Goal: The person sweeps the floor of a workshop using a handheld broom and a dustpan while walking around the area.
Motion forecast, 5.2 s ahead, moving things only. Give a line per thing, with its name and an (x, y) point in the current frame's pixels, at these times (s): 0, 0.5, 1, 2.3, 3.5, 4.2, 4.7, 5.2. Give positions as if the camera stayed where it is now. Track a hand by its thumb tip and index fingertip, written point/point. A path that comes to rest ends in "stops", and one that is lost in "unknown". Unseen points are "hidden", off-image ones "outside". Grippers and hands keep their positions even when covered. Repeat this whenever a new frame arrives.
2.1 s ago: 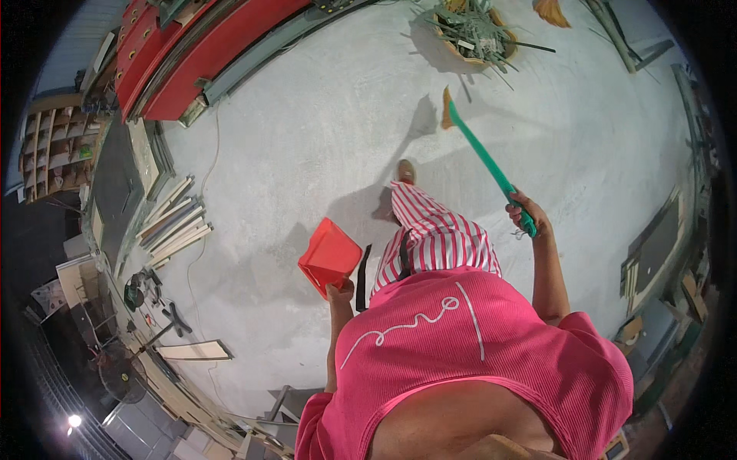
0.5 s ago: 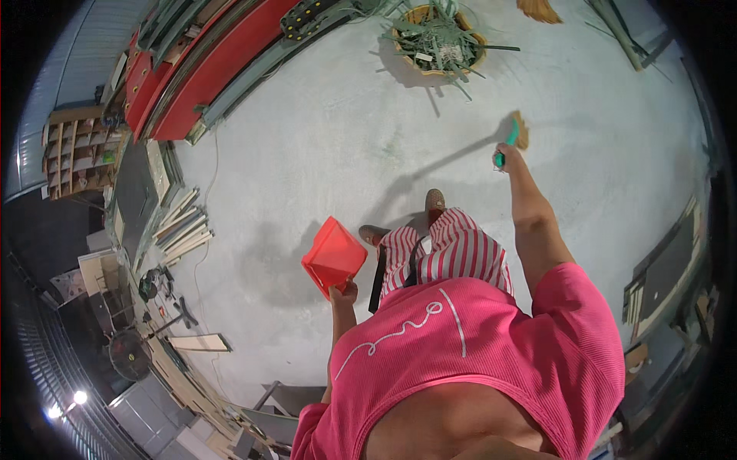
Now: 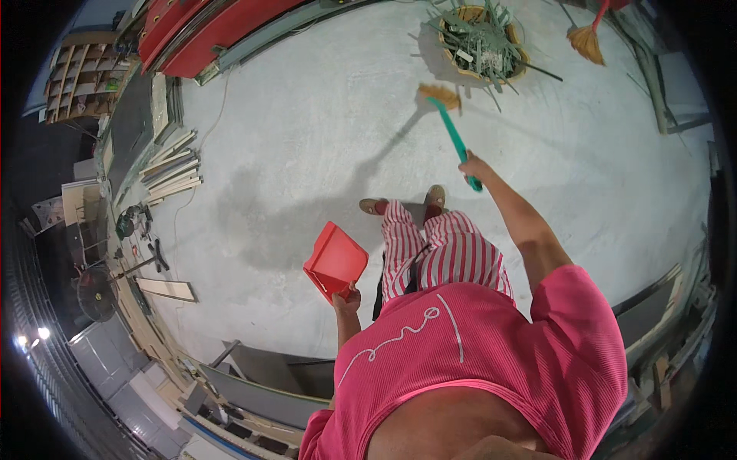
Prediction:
green-handled straw broom: (454, 136) (441, 111) (425, 135) (424, 186) (482, 160) (394, 151) (395, 140) (351, 151)
red plastic dustpan: (335, 262) (335, 253) (333, 267) (336, 264) (336, 261) (334, 266) (333, 265) (315, 268)
right hand: (462, 167)/(466, 153) (459, 144)/(462, 134) (450, 161)/(450, 150) (458, 214)/(459, 209) (487, 178)/(491, 178) (414, 176)/(416, 168) (432, 165)/(429, 147) (385, 160)/(380, 148)

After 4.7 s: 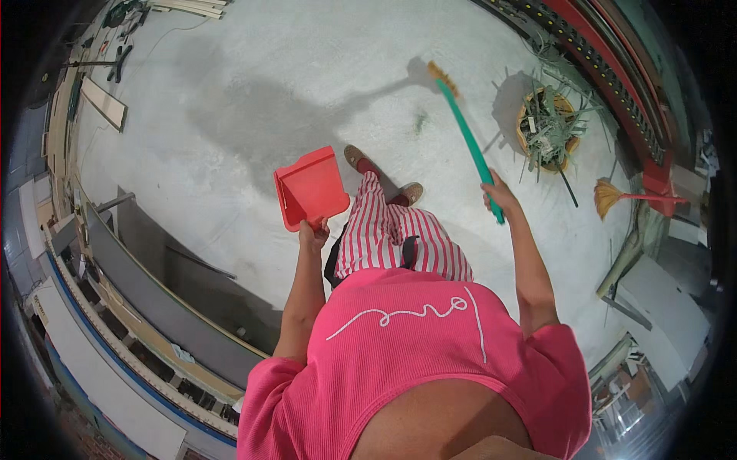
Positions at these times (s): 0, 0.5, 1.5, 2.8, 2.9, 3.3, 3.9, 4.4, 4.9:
green-handled straw broom: (470, 141) (421, 112) (376, 133) (470, 183) (471, 185) (468, 145) (468, 174) (488, 162) (469, 193)
red plastic dustpan: (311, 190) (290, 181) (283, 183) (334, 232) (337, 228) (332, 224) (335, 187) (339, 176) (334, 202)
left hand: (304, 220)/(320, 215) (292, 213)/(302, 206) (288, 213)/(298, 206) (338, 255)/(347, 249) (339, 253)/(349, 247) (334, 246)/(343, 240) (330, 217)/(342, 213) (329, 207)/(345, 205) (330, 225)/(341, 222)
right hand: (482, 186)/(486, 170) (445, 146)/(446, 133) (404, 150)/(404, 157) (504, 206)/(497, 196) (506, 209)/(499, 199) (491, 166)/(488, 174) (489, 196)/(475, 198) (496, 203)/(496, 201) (498, 231)/(497, 220)

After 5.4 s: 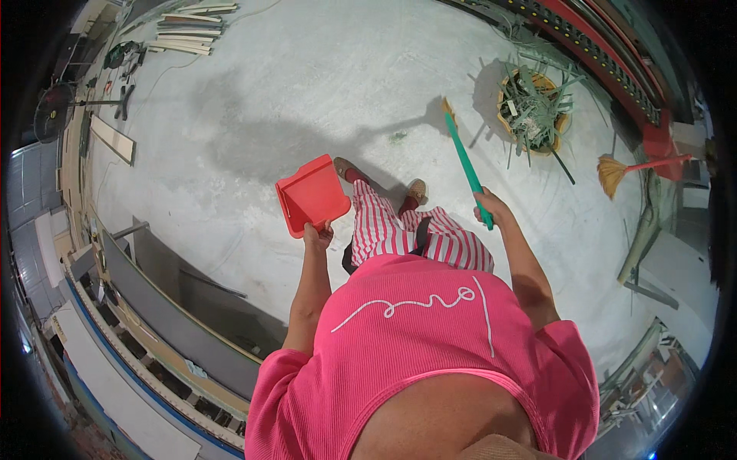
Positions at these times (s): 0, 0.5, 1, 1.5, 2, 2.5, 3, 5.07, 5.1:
green-handled straw broom: (466, 162) (430, 172) (462, 169) (445, 165) (439, 165) (424, 161) (408, 177) (550, 194) (555, 197)
red plastic dustpan: (312, 197) (325, 196) (319, 192) (340, 165) (365, 152) (367, 153) (365, 158) (448, 79) (462, 79)
left hand: (311, 223)/(324, 219) (319, 220)/(330, 217) (315, 216)/(325, 213) (335, 185)/(341, 190) (362, 166)/(363, 171) (361, 168)/(359, 173) (358, 173)/(358, 177) (425, 107)/(424, 110) (439, 102)/(439, 104)
right hand: (475, 195)/(475, 195) (447, 202)/(446, 198) (471, 203)/(472, 203) (456, 197)/(459, 198) (448, 195)/(456, 185) (439, 188)/(444, 175) (446, 211)/(449, 197) (519, 287)/(526, 278) (524, 286)/(531, 278)

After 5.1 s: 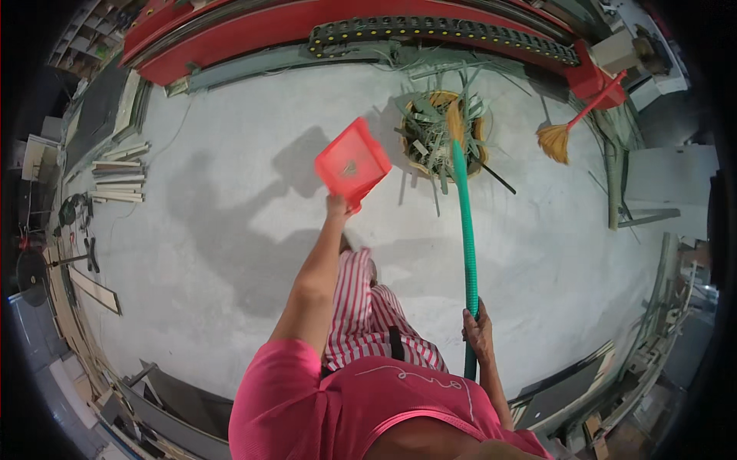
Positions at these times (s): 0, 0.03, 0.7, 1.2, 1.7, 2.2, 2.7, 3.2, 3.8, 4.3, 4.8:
green-handled straw broom: (468, 224) (472, 225) (510, 125) (514, 118) (393, 121) (285, 208) (207, 192) (173, 156) (173, 167) (172, 168) (148, 183)
red plastic dustpan: (352, 164) (364, 159) (458, 84) (453, 86) (261, 276) (307, 379) (185, 330) (158, 300) (147, 296) (129, 287) (148, 318)
left hand: (343, 198)/(344, 200) (353, 188)/(354, 189) (449, 121)/(445, 106) (451, 125)/(447, 106) (282, 296)/(286, 293) (294, 373)/(294, 369) (197, 336)/(197, 333) (161, 303)/(163, 296) (151, 292)/(152, 290) (135, 287)/(137, 282) (149, 314)/(148, 307)
right hand: (468, 315)/(477, 303) (471, 313)/(481, 301) (509, 194)/(517, 190) (530, 199)/(530, 191) (449, 192)/(444, 176) (329, 204)/(329, 193) (240, 210)/(250, 197) (190, 166)/(200, 161) (184, 154)/(189, 153) (178, 159)/(184, 158) (142, 183)/(147, 181)

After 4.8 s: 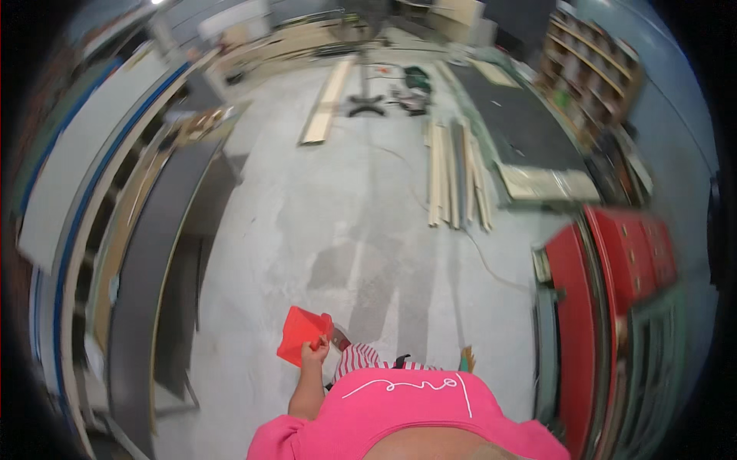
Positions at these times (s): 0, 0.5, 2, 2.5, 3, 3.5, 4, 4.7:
green-handled straw broom: (465, 362) (391, 298) (298, 192) (281, 193) (280, 185) (277, 148) (267, 132) (311, 153)
red plastic dustpan: (304, 335) (254, 314) (236, 195) (233, 190) (233, 180) (234, 173) (238, 157) (255, 134)
left hand: (309, 340)/(318, 336) (262, 330)/(270, 327) (232, 206)/(236, 206) (229, 196)/(233, 201) (229, 189)/(232, 191) (229, 181)/(233, 182) (231, 163)/(235, 167) (248, 140)/(252, 142)
right hand: (468, 356)/(468, 357) (395, 308)/(398, 309) (303, 194)/(304, 199) (274, 198)/(276, 203) (276, 193)/(276, 196) (275, 151)/(277, 155) (268, 136)/(268, 138) (307, 156)/(306, 159)

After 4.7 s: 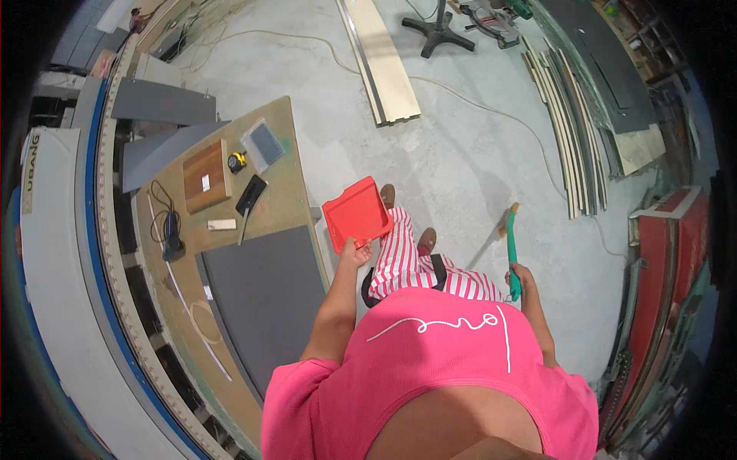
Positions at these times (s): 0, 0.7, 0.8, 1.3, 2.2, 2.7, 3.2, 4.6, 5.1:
green-handled straw broom: (511, 251) (408, 167) (404, 172) (458, 188) (457, 142) (443, 130) (484, 223) (478, 120) (517, 218)
red plastic dustpan: (357, 215) (349, 151) (349, 148) (346, 144) (354, 136) (353, 135) (359, 131) (375, 115) (387, 117)
left hand: (356, 237)/(367, 238) (342, 170)/(353, 175) (340, 166)/(351, 172) (337, 157)/(346, 164) (339, 148)/(345, 158) (336, 149)/(342, 158) (343, 145)/(349, 153) (355, 128)/(360, 137) (361, 127)/(365, 138)
right hand: (510, 262)/(510, 267) (423, 189)/(424, 191) (413, 185)/(415, 186) (470, 218)/(469, 223) (458, 158)/(457, 164) (458, 149)/(452, 159) (491, 245)/(484, 248) (487, 140)/(482, 148) (511, 227)/(510, 233)

